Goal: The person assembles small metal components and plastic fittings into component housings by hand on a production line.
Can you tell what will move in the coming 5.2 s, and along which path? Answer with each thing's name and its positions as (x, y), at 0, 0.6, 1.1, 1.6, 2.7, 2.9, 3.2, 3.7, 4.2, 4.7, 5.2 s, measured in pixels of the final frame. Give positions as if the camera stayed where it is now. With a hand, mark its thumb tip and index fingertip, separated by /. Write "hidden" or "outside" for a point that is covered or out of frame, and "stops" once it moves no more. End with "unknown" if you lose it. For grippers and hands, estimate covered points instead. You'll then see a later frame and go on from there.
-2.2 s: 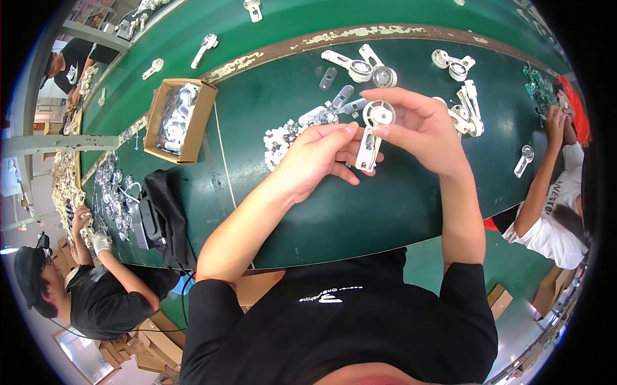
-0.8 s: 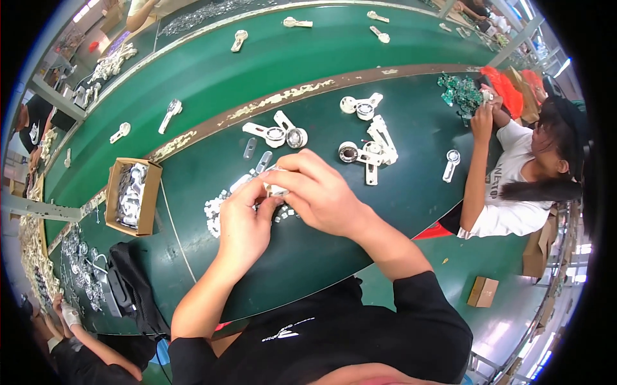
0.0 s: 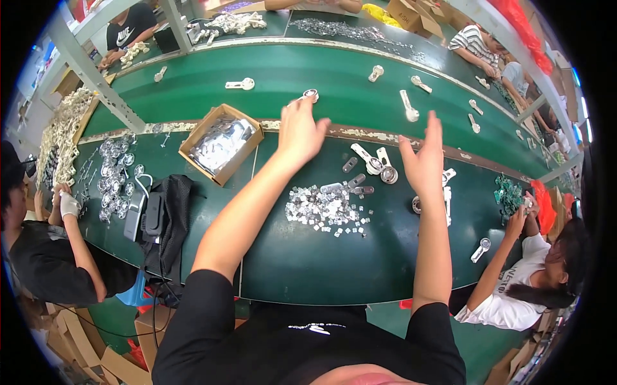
white plastic housing: (308, 96) (376, 158) (381, 191) (365, 190) (391, 145) (378, 163) (356, 151) (344, 148) (341, 146) (343, 142) (430, 116)
left hand: (326, 124)/(313, 100) (360, 158)/(361, 151) (349, 161)/(342, 152) (346, 161)/(346, 156) (353, 171)/(352, 166) (351, 155)/(349, 152) (353, 163)/(358, 157) (348, 161)/(361, 160) (353, 167)/(358, 160) (354, 158)/(354, 152) (350, 165)/(346, 159)
right hand: (403, 138)/(427, 114) (386, 159)/(389, 149) (375, 194)/(376, 192) (366, 195)/(368, 192) (391, 146)/(388, 133) (392, 152)/(384, 137) (370, 143)/(364, 124) (350, 141)/(343, 124) (344, 147)/(336, 128) (344, 150)/(338, 130) (392, 130)/(398, 120)

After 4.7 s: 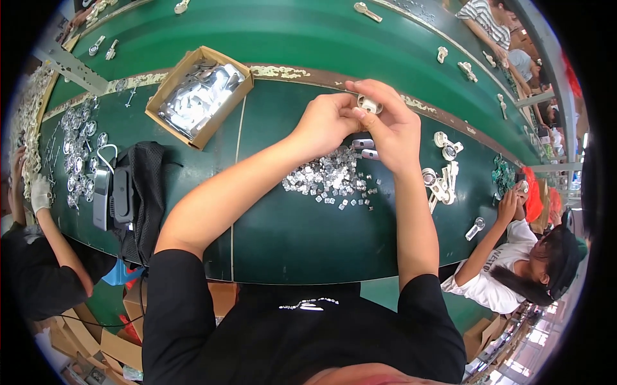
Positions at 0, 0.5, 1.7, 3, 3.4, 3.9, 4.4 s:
white plastic housing: (367, 105) (482, 109) stops
white plastic housing: (379, 120) (379, 120) (379, 120) (380, 121) (402, 105) (470, 107) (372, 115)
oval metal plate: (363, 143) (363, 143) (383, 138) (363, 102) (351, 104) (357, 114) (359, 124)
left hand: (367, 120)/(366, 112) (359, 127)/(355, 118) (371, 141)/(376, 138) (356, 98)/(360, 94) (352, 97)/(357, 92) (363, 109)/(367, 107) (358, 111)/(371, 119)
right hand: (359, 111)/(357, 87) (413, 95)/(421, 86) (388, 146)/(392, 144) (382, 138)/(395, 122) (402, 124)/(407, 118) (487, 103)/(462, 74) (389, 92)/(375, 86)

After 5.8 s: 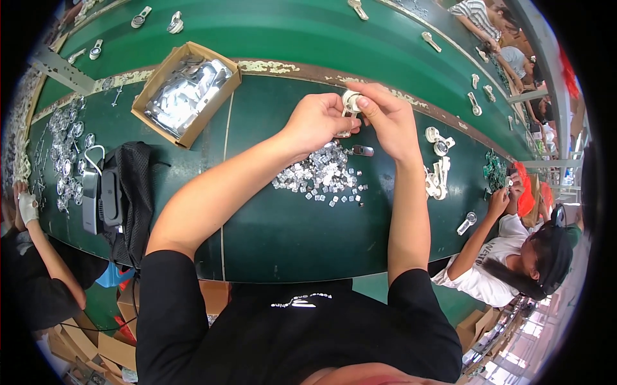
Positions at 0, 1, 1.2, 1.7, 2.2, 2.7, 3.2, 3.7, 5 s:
white plastic housing: (349, 111) (358, 99) (357, 101) (373, 58) stops
white plastic housing: (390, 122) (390, 122) (390, 122) (390, 122) (390, 122) (390, 122) (390, 122) (390, 122) (361, 110)
oval metal plate: (362, 150) (362, 150) (362, 150) (362, 150) (365, 151) (354, 97) (360, 112) (361, 132) (339, 100)
left hand: (358, 121)/(356, 118) (354, 121)/(349, 120) (354, 122)/(347, 121) (343, 114)/(338, 105) (346, 130)/(342, 122) (355, 108)/(360, 100) (354, 119)/(358, 109) (357, 140)/(358, 132) (342, 90)/(347, 94)
right hand: (359, 98)/(349, 85) (368, 86)/(361, 74) (367, 89)/(360, 76) (390, 89)/(396, 74) (373, 157)/(378, 153) (367, 162)/(369, 156) (359, 166)/(362, 165) (371, 133)/(375, 128) (365, 73)/(367, 96)

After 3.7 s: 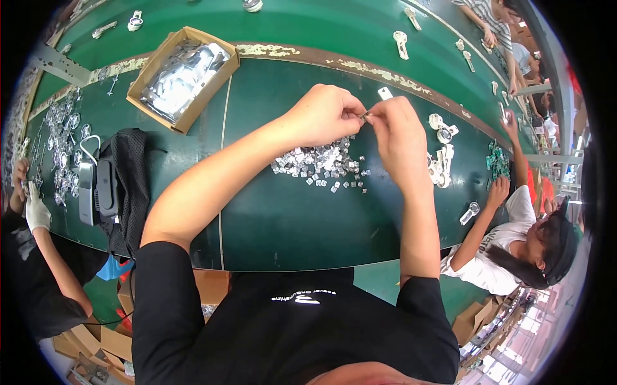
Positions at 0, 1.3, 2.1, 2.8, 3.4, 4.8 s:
white plastic housing: (387, 95) (363, 94) (341, 75) (364, 91) (453, 45) (453, 45)
oval metal plate: (364, 116) (342, 83) (338, 82) hidden hidden hidden
left hand: (360, 124)/(361, 116) (344, 74)/(349, 78) (351, 89)/(350, 84) (349, 98)/(346, 89) (344, 88)/(335, 69) (325, 127)/(328, 119)
right hand: (374, 118)/(378, 113) (368, 56)/(370, 80) (345, 45)/(351, 70) (368, 77)/(369, 93) (404, 69)/(410, 67) (370, 120)/(373, 116)

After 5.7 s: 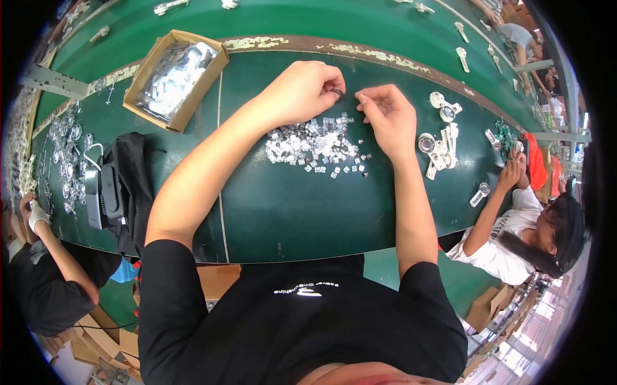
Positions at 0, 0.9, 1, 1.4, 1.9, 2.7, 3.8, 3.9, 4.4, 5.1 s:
white plastic housing: (439, 101) (439, 101) (439, 101) (436, 100) (417, 76) (340, 63) (343, 59) (345, 60) (352, 64) (431, 15)
oval metal plate: (337, 92) (360, 88) (354, 85) (334, 68) (332, 70) (335, 73) hidden hidden hidden hidden
left hand: (334, 93)/(336, 88) (360, 93)/(370, 81) (355, 87)/(365, 75) (339, 68)/(346, 59) (330, 58)/(342, 62) (328, 66)/(344, 66) (341, 79)/(340, 70) (342, 81)/(342, 73) (350, 87)/(342, 79) (341, 87)/(339, 82)
right hand: (361, 99)/(364, 97) (364, 102)/(366, 98) (364, 104)/(365, 100) (426, 100)/(430, 79) (412, 76)/(423, 58) (330, 42)/(335, 31) (329, 60)/(333, 38) (331, 61)/(337, 39) (337, 62)/(347, 39) (377, 96)/(377, 90)

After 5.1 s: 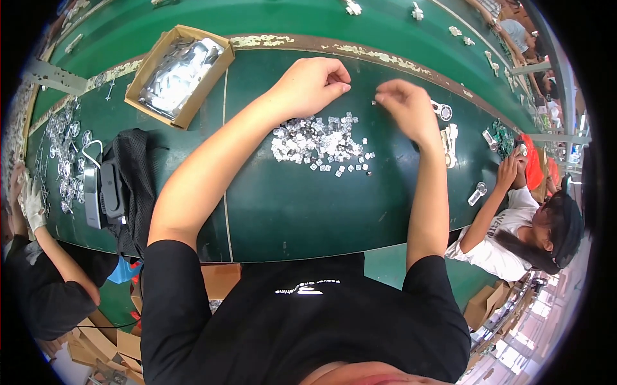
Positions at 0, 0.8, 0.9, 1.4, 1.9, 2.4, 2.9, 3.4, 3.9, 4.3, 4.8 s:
handful of oval metal plates: hidden hidden hidden (193, 63) (185, 60) (243, 57) (308, 62) (368, 75) (350, 63) (352, 63) (350, 72)
left hand: (346, 88)/(343, 82) (287, 37)/(275, 24) (231, 32)/(204, 15) (208, 64)/(193, 44) (199, 54)/(188, 56) (265, 5)/(244, 16) (367, 90)/(357, 88) (369, 82)/(360, 77) (349, 53)/(345, 61) (368, 50)/(364, 49) (356, 77)/(358, 68)

